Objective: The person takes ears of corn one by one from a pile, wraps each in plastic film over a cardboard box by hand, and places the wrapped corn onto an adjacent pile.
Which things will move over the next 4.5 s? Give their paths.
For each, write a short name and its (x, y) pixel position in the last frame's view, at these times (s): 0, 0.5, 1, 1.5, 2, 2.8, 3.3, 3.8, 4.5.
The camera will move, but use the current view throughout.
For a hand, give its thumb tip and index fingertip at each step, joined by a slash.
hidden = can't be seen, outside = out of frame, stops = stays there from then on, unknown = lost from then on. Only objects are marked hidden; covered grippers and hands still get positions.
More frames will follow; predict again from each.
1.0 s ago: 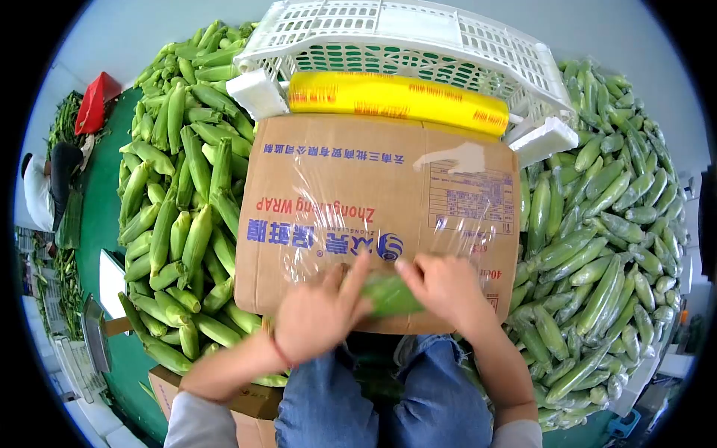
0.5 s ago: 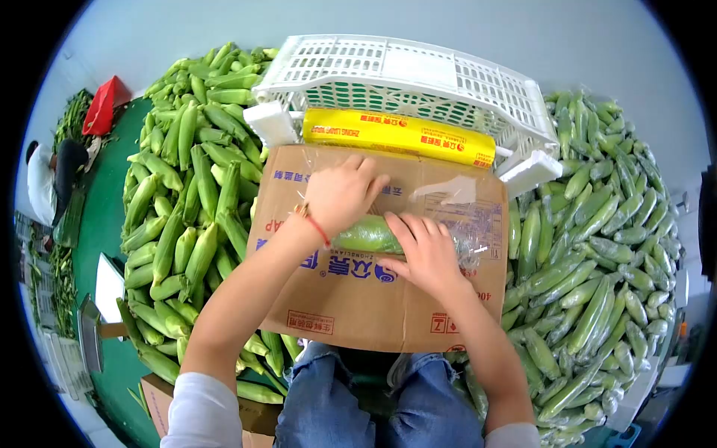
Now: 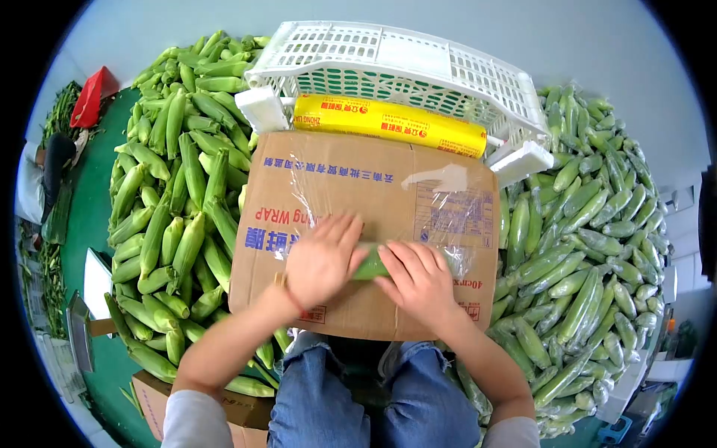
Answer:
green ear of corn: (375, 261) (369, 315) (395, 295) (420, 295) (503, 275) hidden hidden hidden hidden
green ear of corn: (188, 248) (188, 248) (188, 248) (188, 248) (188, 248) (188, 248) (188, 248) (174, 214) (365, 268)
clear plastic film sheet: (375, 196) (394, 219) (396, 191) (396, 191) (396, 191) (394, 187) (349, 234) (365, 237) (364, 208)
left hand: (363, 255)/(355, 216) (362, 205)/(370, 164) (380, 223)/(390, 183) (323, 250)/(343, 257) (440, 328)/(451, 273) (323, 205)/(323, 184) (234, 297)/(224, 288) (182, 242)/(164, 226) (338, 313)/(337, 291)
right hand: (376, 288)/(384, 250) (386, 332)/(385, 296) (415, 282)/(350, 306) (482, 297)/(498, 256) (491, 290)/(497, 254) (448, 255)/(454, 232) (451, 320)/(453, 321) (448, 321)/(446, 322) (397, 272)/(414, 245)

